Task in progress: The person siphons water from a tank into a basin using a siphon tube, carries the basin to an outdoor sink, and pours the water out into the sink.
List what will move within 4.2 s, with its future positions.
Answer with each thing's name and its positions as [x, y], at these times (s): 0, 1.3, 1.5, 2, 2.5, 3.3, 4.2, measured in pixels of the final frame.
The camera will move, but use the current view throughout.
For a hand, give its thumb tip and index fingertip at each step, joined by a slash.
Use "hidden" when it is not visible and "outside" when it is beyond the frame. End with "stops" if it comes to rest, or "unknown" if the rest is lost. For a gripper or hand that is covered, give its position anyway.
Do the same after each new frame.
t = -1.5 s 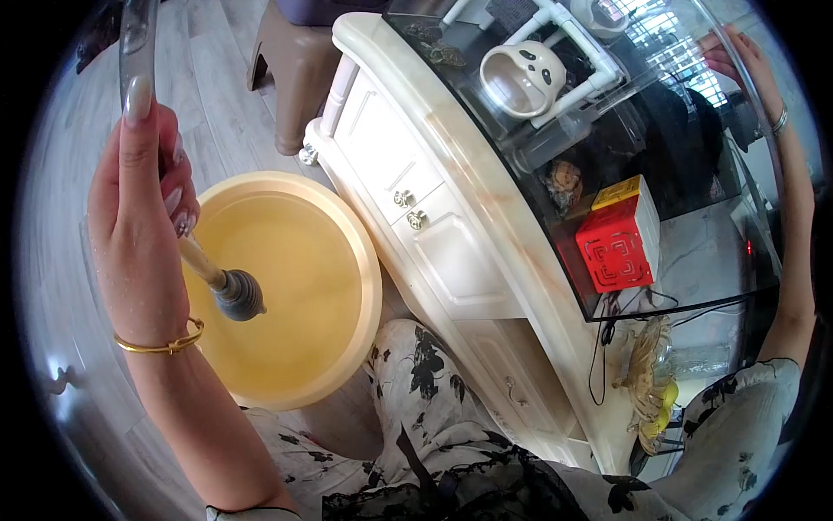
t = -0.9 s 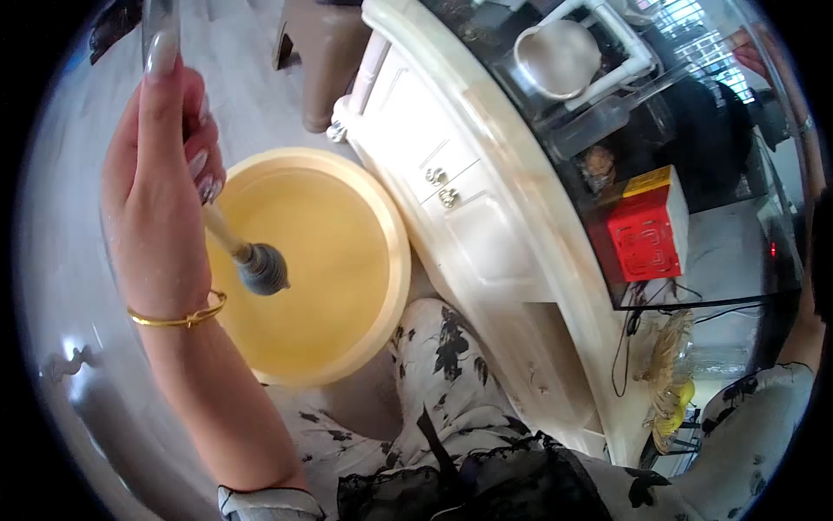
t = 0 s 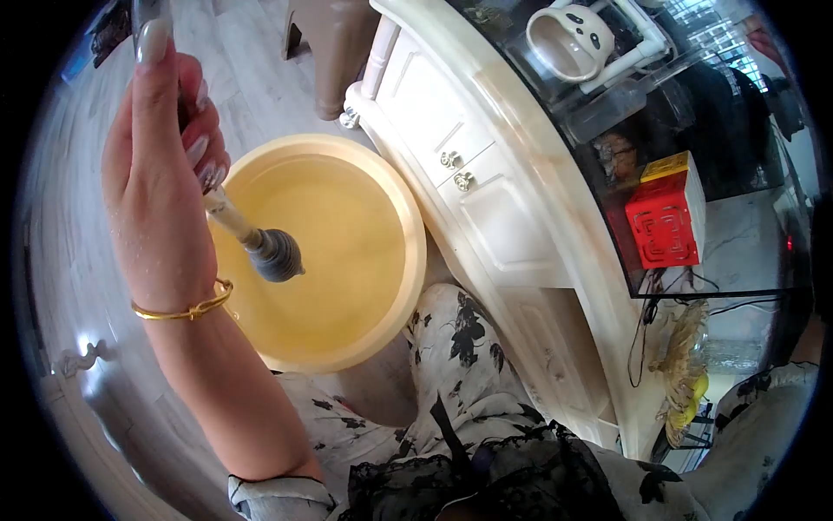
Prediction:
clear siphon tube with gray bulb: [275, 254] [280, 249] [280, 249] [287, 238] [285, 228] [283, 264] [290, 257]
left hand: [164, 47]/[205, 90] [170, 43]/[209, 86] [169, 42]/[207, 85] [165, 57]/[206, 80] [141, 4]/[192, 40] unknown

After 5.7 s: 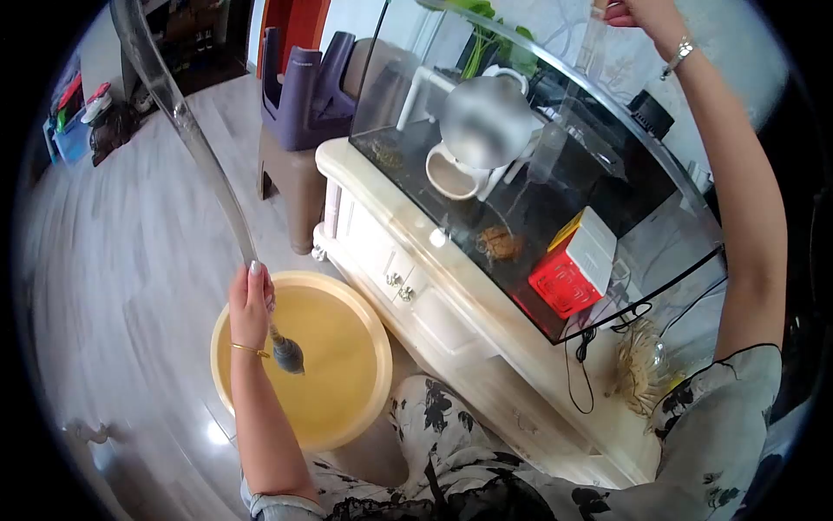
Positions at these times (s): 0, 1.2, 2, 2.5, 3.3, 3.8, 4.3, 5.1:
clear siphon tube with gray bulb: [288, 354] [232, 397] [223, 405] [223, 412] [223, 432] [227, 432] [231, 433] [277, 368]
left hand: [254, 263]/[266, 282] [232, 286]/[243, 302] [218, 289]/[233, 306] [210, 289]/[224, 304] [204, 289]/[223, 306] unknown

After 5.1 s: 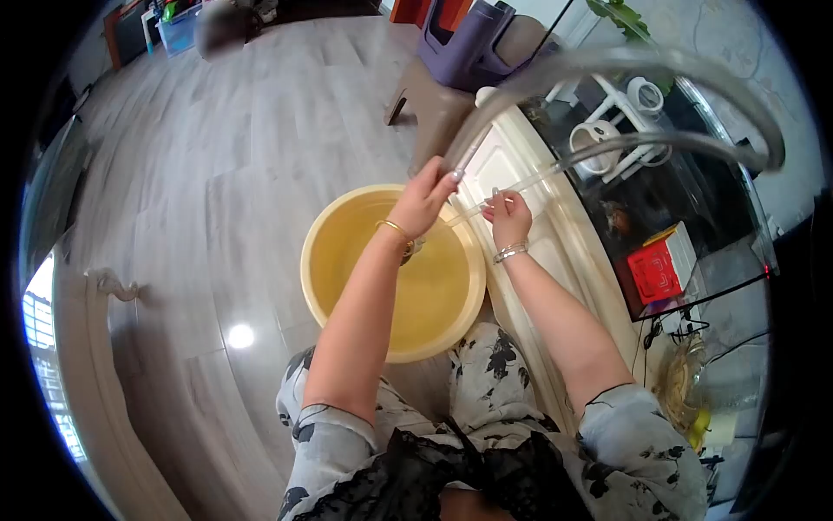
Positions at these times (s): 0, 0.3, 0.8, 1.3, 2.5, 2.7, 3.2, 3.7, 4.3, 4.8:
clear siphon tube with gray bulb: [411, 249] [482, 198] [423, 262] [427, 261] [446, 259] [445, 256] [445, 255] [435, 247] [427, 240] [419, 252]
left hand: [455, 175]/[454, 183] [479, 214]/[475, 206] [500, 271]/[507, 250] [504, 291]/[518, 275] [475, 297]/[476, 304] [480, 297]/[483, 303] [479, 298]/[485, 307] [471, 281]/[477, 294] [470, 266]/[471, 275] [459, 286]/[460, 295]
right hand: [496, 193]/[497, 197] [485, 217]/[485, 218] [501, 253]/[492, 250] [506, 267]/[498, 265] [510, 317]/[504, 318] [503, 327]/[497, 329] [523, 336]/[531, 315] [493, 311]/[487, 287] [488, 285]/[488, 272] [489, 282]/[493, 291]

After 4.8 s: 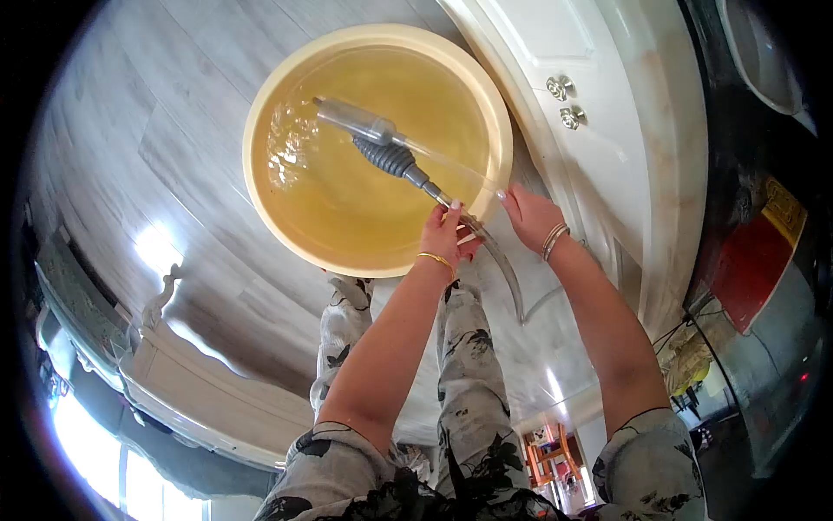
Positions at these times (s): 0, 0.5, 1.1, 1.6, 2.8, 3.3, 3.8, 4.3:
clear siphon tube with gray bulb: [384, 152] [366, 155] [370, 155] [371, 160] [363, 170] [365, 170] [371, 178] [394, 184]
left hand: [456, 203]/[463, 206] [439, 210]/[442, 210] [442, 210]/[446, 210] [443, 212]/[448, 211] [458, 191]/[454, 206] [458, 190]/[450, 205] [465, 197]/[461, 213] [479, 210]/[470, 228]
right hand: [506, 196]/[514, 198] [484, 192]/[495, 200] [468, 186]/[481, 194] [474, 210]/[488, 210] [497, 238]/[470, 243] [492, 204]/[482, 204] [494, 232]/[488, 200] [488, 212]/[508, 203]

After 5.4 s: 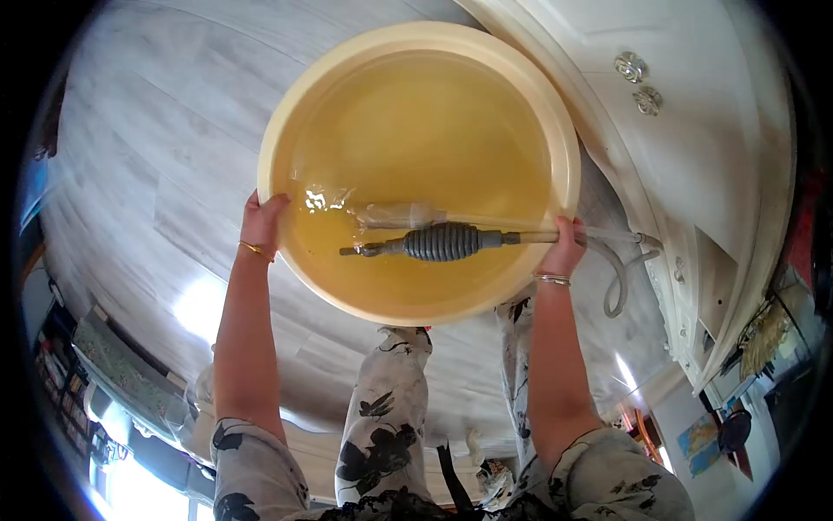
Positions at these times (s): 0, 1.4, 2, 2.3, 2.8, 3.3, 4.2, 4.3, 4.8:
clear siphon tube with gray bulb: [442, 242] [489, 380] [515, 492] [527, 494] outside outside [639, 510] [639, 507] [649, 488]
round yellow plastic basin: [419, 173] [445, 255] [478, 384] [497, 397] [576, 465] [642, 503] [655, 482] [655, 480] [659, 469]
left hand: [287, 196]/[288, 183] [253, 376]/[241, 335] outside/[276, 492] outside/[337, 496] outside unknown
right hand: [562, 217]/[563, 213] [649, 340]/[648, 339] [643, 446]/[636, 449] [631, 456]/[625, 457] [637, 498]/[631, 499] outside outside/[619, 519] [623, 519]/[620, 517] [635, 502]/[632, 500]

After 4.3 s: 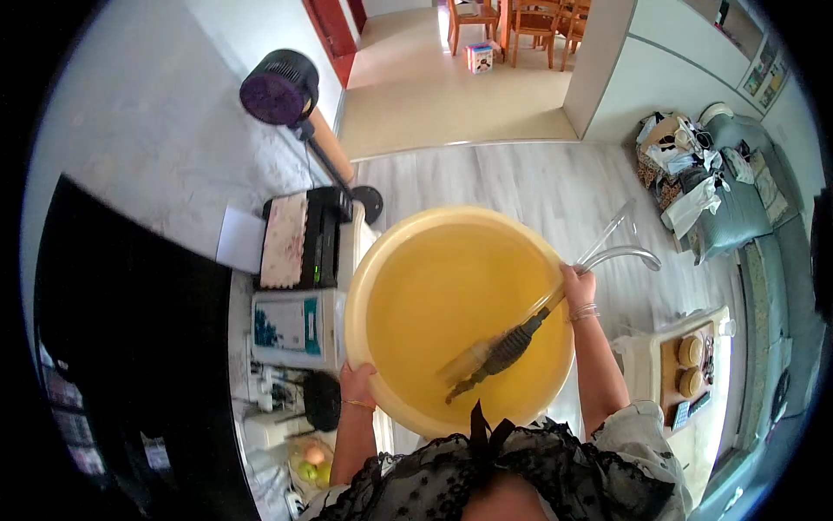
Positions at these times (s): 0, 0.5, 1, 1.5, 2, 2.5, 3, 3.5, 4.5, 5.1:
clear siphon tube with gray bulb: [508, 349] [484, 145] [453, 42] [422, 8] outside outside outside [325, 2] [305, 4] [298, 6]
round yellow plastic basin: [459, 323] [446, 112] [427, 26] [401, 0] outside outside outside [311, 3] [296, 4] [290, 6]
left hand: [373, 370]/[365, 350] [378, 131]/[376, 126] [383, 35]/[381, 38] [371, 8]/[368, 10] outside outside/[328, 2] [312, 7]/[309, 9] [295, 10]/[294, 12] [278, 12]/[278, 13] [272, 16]/[273, 16]
right hand: [564, 267]/[565, 277] [525, 97]/[529, 107] [479, 16]/[482, 21] outside outside outside outside outside outside outside

